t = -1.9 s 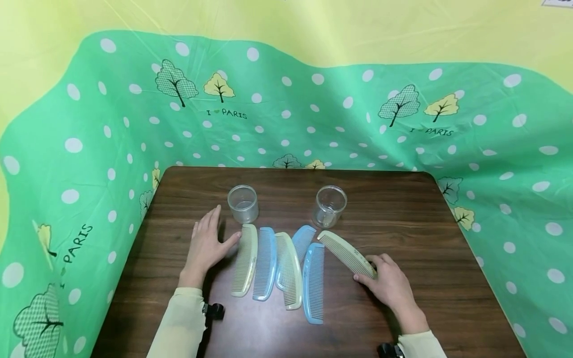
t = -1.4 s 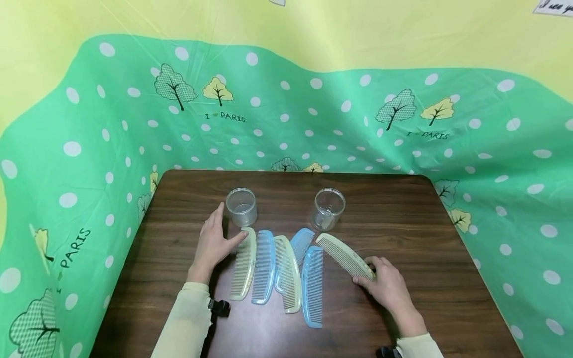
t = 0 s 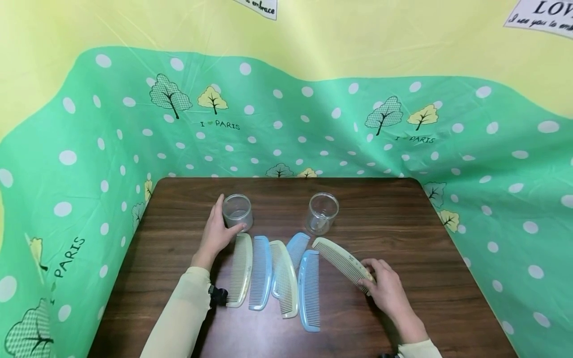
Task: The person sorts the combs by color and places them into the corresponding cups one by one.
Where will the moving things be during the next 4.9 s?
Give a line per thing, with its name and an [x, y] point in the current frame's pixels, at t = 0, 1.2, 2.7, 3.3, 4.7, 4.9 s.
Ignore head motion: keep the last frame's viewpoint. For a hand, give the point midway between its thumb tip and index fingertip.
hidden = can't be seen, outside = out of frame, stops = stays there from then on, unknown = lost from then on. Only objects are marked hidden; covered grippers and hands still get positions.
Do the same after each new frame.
pale yellow comb: [342, 261] [343, 258] [314, 223] [293, 215] [264, 203] [260, 203]
right hand: [370, 275] [372, 268] [344, 224] [321, 213] [282, 195] [277, 194]

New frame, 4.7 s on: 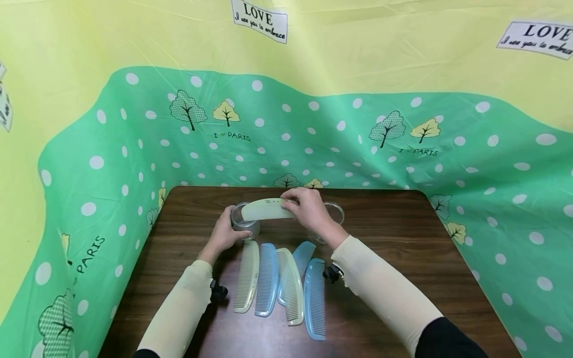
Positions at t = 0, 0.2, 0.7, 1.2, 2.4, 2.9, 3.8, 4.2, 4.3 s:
pale yellow comb: [271, 209] [268, 209] [260, 209] [256, 209] [250, 213] stops
right hand: [289, 201] [285, 200] [277, 198] [271, 196] [264, 195] [264, 198] [277, 208] [280, 216] [280, 217]

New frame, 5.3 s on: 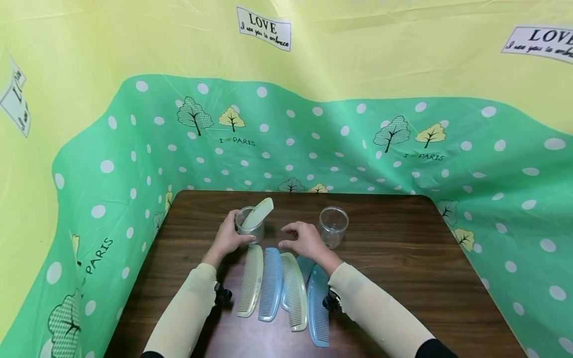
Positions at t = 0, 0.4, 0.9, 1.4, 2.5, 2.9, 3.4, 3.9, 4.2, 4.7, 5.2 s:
pale yellow comb: [295, 290] [295, 290] [295, 290] [295, 290] [295, 290] [296, 290] [297, 289] [301, 289] [302, 289] [304, 285] [306, 278]
right hand: [289, 238] [291, 241] [291, 247] [290, 251] [288, 260] [289, 260] [293, 256] [299, 254] [301, 254] [306, 249] [314, 243]

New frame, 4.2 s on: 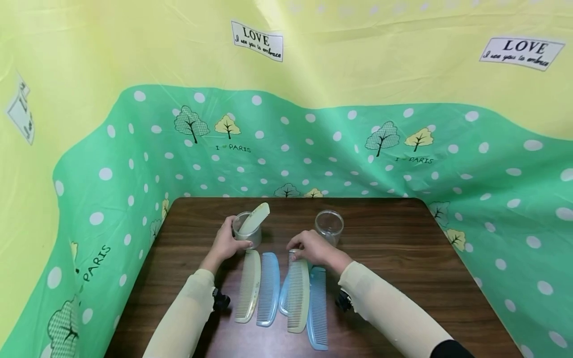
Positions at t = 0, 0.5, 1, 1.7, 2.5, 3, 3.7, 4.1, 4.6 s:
pale yellow comb: [299, 290] [300, 287] [302, 279] [295, 257] [285, 237] [278, 226] [268, 217] [262, 215] [257, 217]
right hand: [297, 256] [302, 251] [309, 245] [313, 229] [308, 213] [303, 207] [294, 198] [286, 197] [278, 196]

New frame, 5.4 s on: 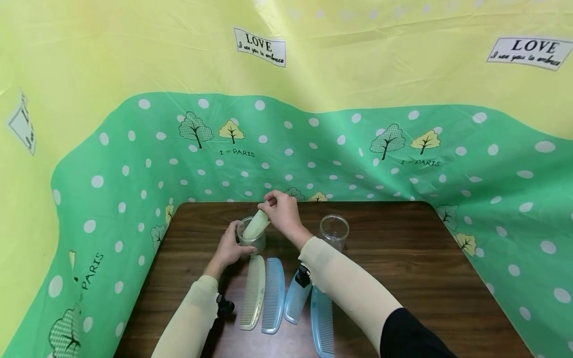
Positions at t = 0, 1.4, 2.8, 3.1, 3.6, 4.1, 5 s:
right hand: [269, 203] [271, 209] [271, 237] [269, 243] [270, 252] [268, 254] [262, 258]

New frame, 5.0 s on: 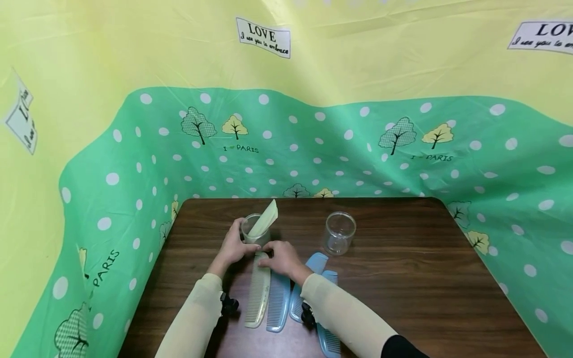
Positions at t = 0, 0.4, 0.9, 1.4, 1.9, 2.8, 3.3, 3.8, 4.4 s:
pale yellow comb: [259, 288] [259, 289] [259, 290] [258, 292] [260, 291] [264, 292] [263, 291] [266, 287] [271, 268]
right hand: [267, 257] [266, 260] [267, 263] [268, 265] [270, 261] [278, 261] [278, 257] [282, 252] [289, 238]

